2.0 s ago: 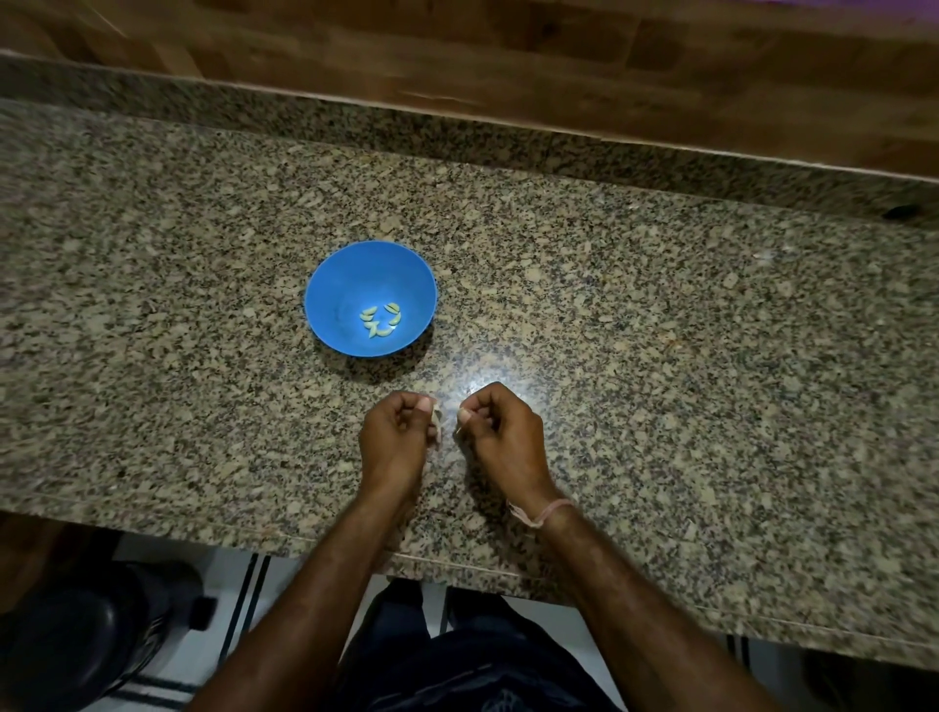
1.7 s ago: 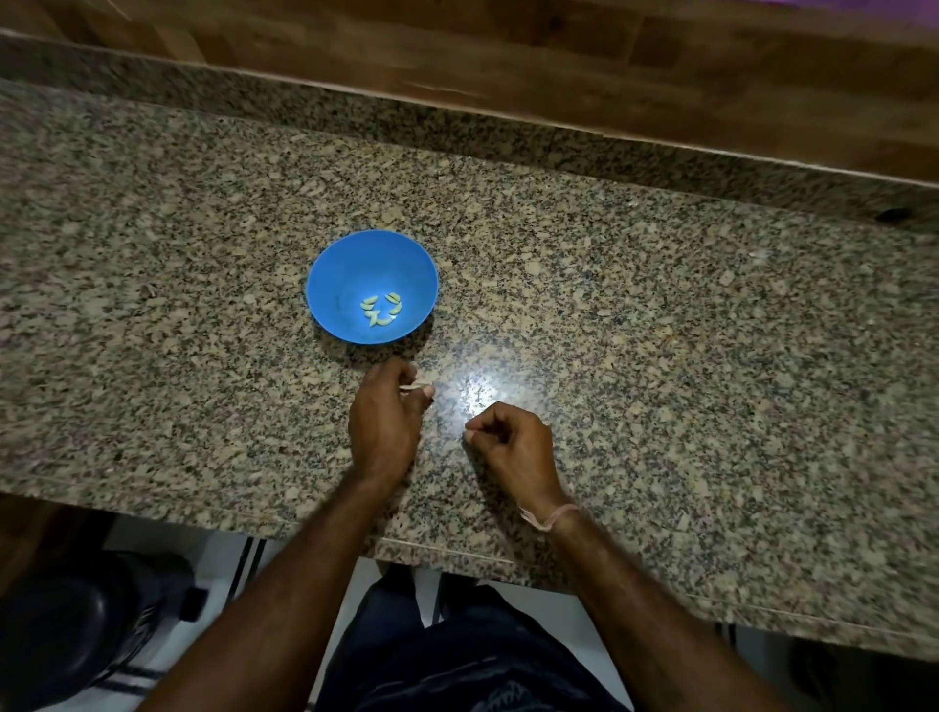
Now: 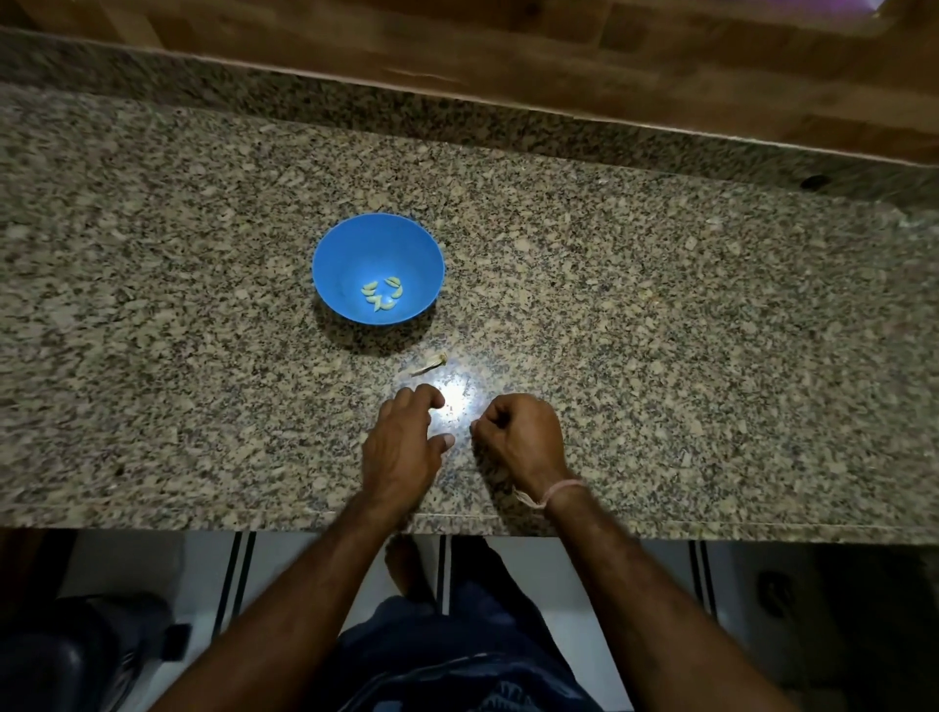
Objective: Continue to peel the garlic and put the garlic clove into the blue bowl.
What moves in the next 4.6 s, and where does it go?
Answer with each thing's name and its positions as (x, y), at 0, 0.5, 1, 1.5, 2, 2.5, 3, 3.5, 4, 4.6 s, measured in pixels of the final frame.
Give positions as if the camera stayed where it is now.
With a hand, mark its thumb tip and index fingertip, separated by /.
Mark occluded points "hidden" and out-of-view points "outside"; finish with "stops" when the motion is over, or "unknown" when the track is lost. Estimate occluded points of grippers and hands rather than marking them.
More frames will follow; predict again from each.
small garlic clove: (466, 422) (469, 415) (471, 408) (473, 410) (472, 414) (470, 408) (464, 411) (467, 405) (466, 404) (476, 406)
left hand: (452, 439)/(439, 408) (447, 436)/(441, 404) (470, 413)/(470, 412) (470, 401)/(466, 411) (461, 411)/(456, 416) (473, 403)/(466, 422) (462, 416)/(462, 426) (460, 413)/(467, 422) (457, 405)/(460, 415) (466, 401)/(465, 419)
right hand: (478, 424)/(487, 438) (479, 420)/(485, 433) (470, 406)/(472, 423) (477, 400)/(478, 422) (467, 404)/(477, 427) (477, 399)/(484, 422) (470, 400)/(481, 421) (476, 391)/(483, 411) (477, 388)/(483, 410) (474, 414)/(478, 422)

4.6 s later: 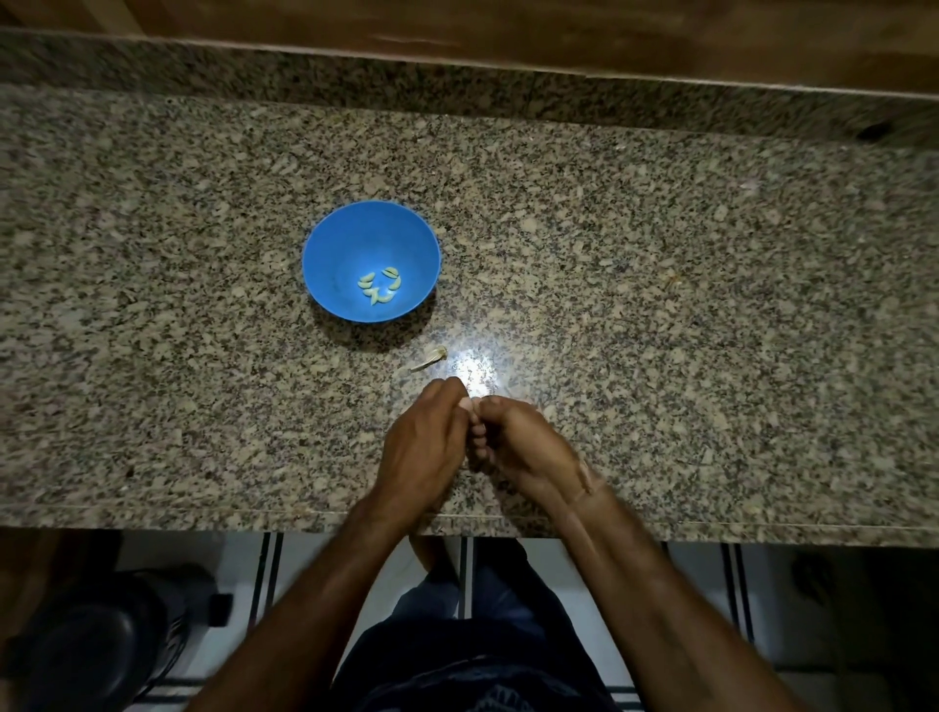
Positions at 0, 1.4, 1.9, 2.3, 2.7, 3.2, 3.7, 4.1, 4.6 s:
left hand: (462, 402)/(461, 420) (461, 394)/(464, 408) (464, 392)/(469, 409) (467, 403)/(477, 415) (464, 389)/(467, 402) (465, 393)/(470, 403) (469, 396)/(480, 412) (466, 393)/(468, 414) (473, 393)/(474, 408)
right hand: (474, 413)/(476, 423) (471, 388)/(472, 413) (475, 389)/(476, 415) (482, 390)/(485, 414) (481, 386)/(483, 412) (482, 388)/(479, 418) (484, 384)/(485, 401) (485, 386)/(489, 408) (486, 383)/(489, 410)

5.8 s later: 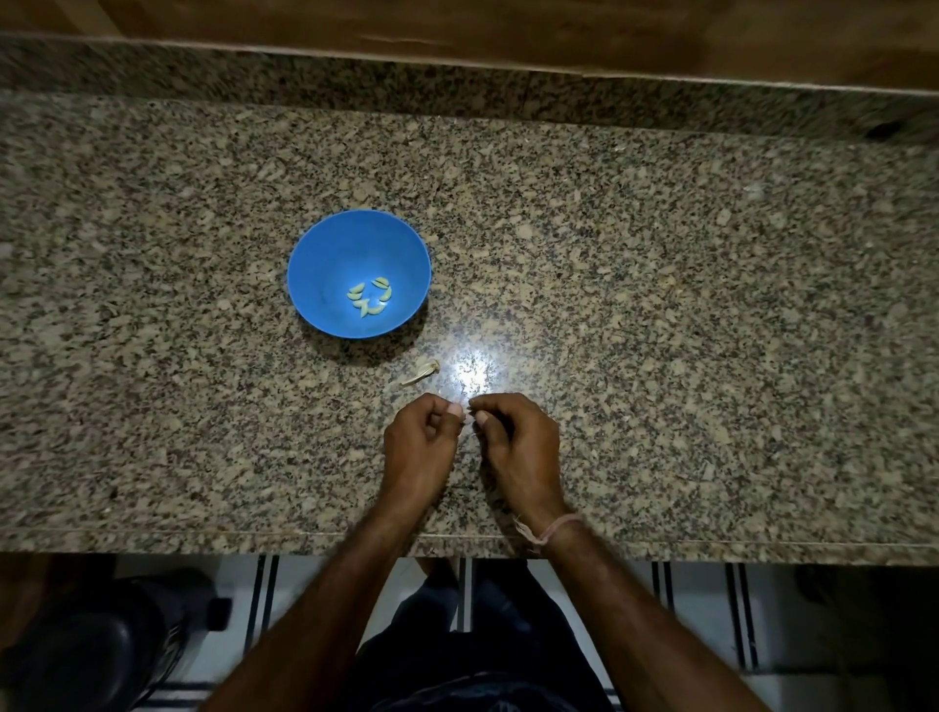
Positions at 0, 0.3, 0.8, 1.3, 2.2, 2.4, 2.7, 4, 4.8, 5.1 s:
small garlic clove: (467, 411) (463, 412) (466, 403) (469, 401) (475, 400) (476, 401) (476, 404) (469, 400) (468, 404) (485, 401)
left hand: (455, 402)/(459, 423) (451, 402)/(454, 420) (454, 402)/(463, 418) (458, 400)/(463, 397) (466, 403)/(470, 407) (466, 398)/(468, 399) (466, 402)/(470, 404) (465, 402)/(466, 401) (458, 404)/(464, 405) (453, 402)/(453, 398)
right hand: (483, 413)/(472, 405) (472, 411)/(466, 411) (467, 400)/(462, 412) (474, 395)/(468, 409) (479, 395)/(471, 405) (482, 394)/(476, 404) (484, 399)/(480, 410) (474, 402)/(475, 398) (469, 407)/(467, 403) (487, 403)/(485, 402)

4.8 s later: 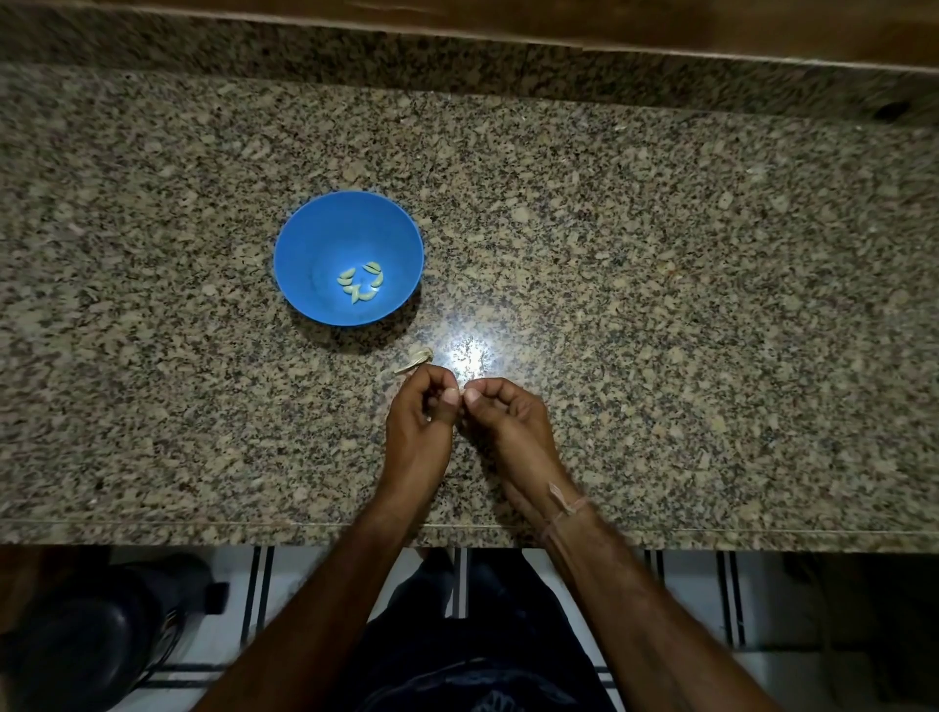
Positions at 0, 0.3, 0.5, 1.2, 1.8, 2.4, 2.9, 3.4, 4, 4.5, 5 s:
thin garlic skin scraps: hidden (450, 391) (447, 393) hidden hidden (470, 408) (435, 433) (453, 418) (438, 429) (417, 444) (411, 446)
left hand: (452, 394)/(458, 395) (447, 392)/(447, 388) (440, 394)/(452, 380) (375, 421)/(366, 404) (469, 421)/(467, 397) (458, 413)/(467, 418) (424, 437)/(432, 422) (450, 418)/(451, 421) (425, 426)/(440, 438) (400, 444)/(417, 447) (398, 443)/(408, 447)
right hand: (463, 397)/(461, 393) (481, 393)/(480, 392) (479, 390)/(476, 393) (481, 425)/(470, 397) (558, 450)/(558, 418) (576, 436)/(617, 387) (519, 427)/(522, 371) (519, 437)/(522, 381) (451, 387)/(470, 321) (457, 430)/(455, 365) (448, 424)/(435, 376)

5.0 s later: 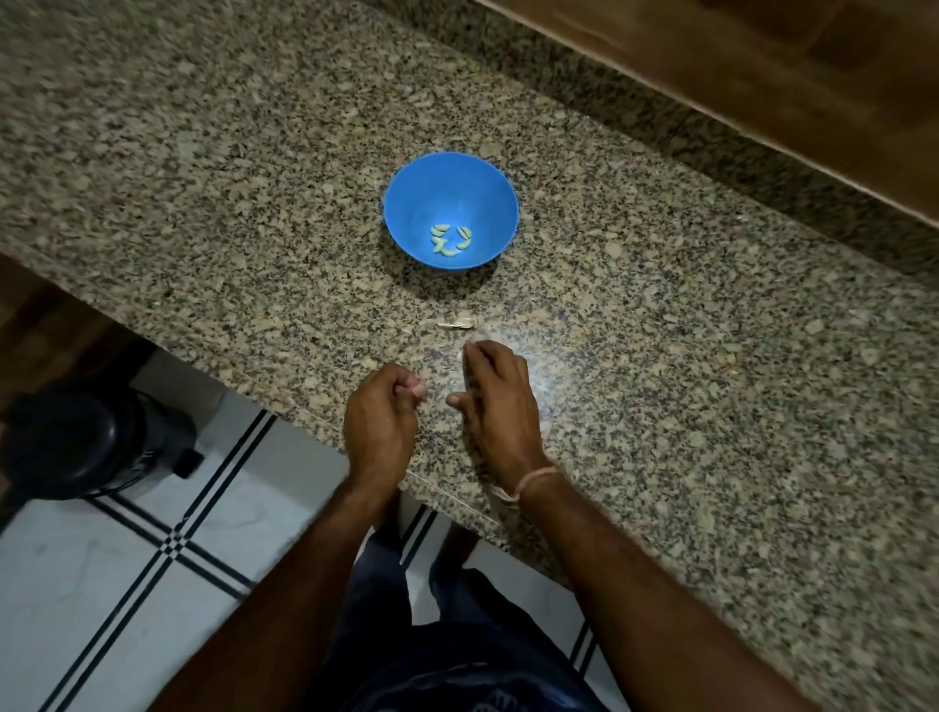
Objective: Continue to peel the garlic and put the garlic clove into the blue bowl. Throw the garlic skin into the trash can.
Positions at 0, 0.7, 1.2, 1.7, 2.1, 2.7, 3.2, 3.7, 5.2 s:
thin garlic skin scraps: (421, 389) (401, 379) (392, 376) (266, 386) outside outside (5, 458) hidden hidden
left hand: (412, 381)/(418, 388) (396, 378)/(400, 386) (385, 375)/(390, 384) (257, 386)/(260, 390) outside outside (4, 456)/(7, 462) (54, 438)/(64, 448) outside
right hand: (460, 391)/(470, 344) (437, 373)/(425, 357) (425, 372)/(422, 364) (302, 384)/(290, 396) outside outside (35, 448)/(15, 451) (76, 432)/(70, 435) outside

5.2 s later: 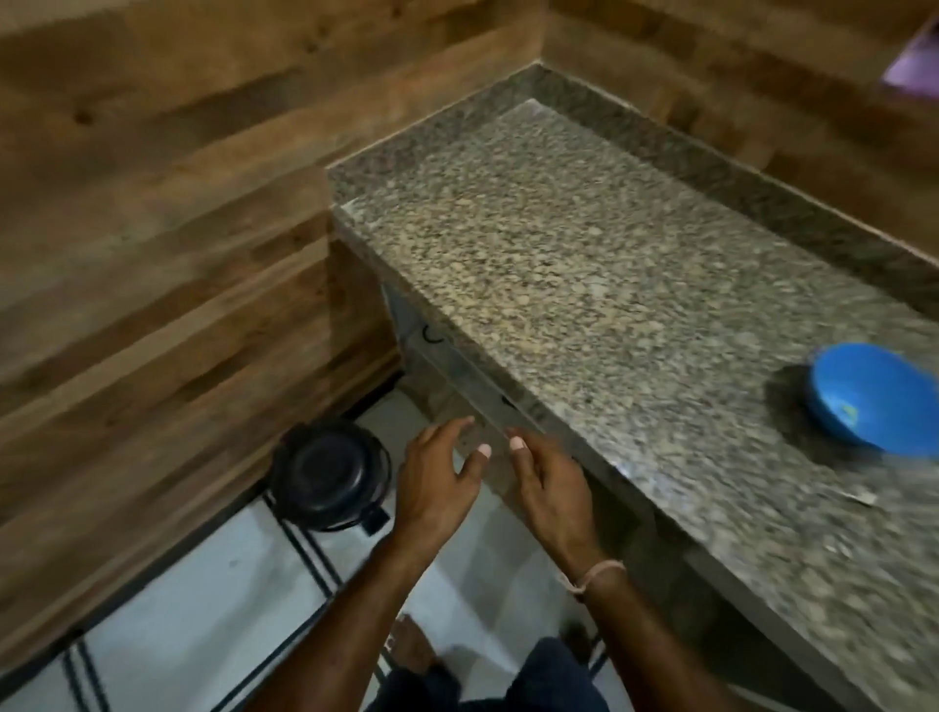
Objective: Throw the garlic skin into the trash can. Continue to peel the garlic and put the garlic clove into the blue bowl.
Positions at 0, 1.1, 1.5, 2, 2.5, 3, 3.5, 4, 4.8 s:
garlic bulb remnant with stem: (858, 498) (858, 498) (858, 498) (858, 498) (902, 512) outside outside outside (924, 537)
left hand: (486, 446)/(476, 419) (811, 495)/(817, 494) (878, 436)/(889, 440) (880, 506)/(897, 484) (912, 513)/(920, 516) outside outside outside (918, 528)/(919, 526)
right hand: (516, 435)/(504, 435) (853, 531)/(893, 508) (850, 528)/(895, 504) (863, 531)/(904, 499) (933, 534)/(930, 511) outside outside outside outside

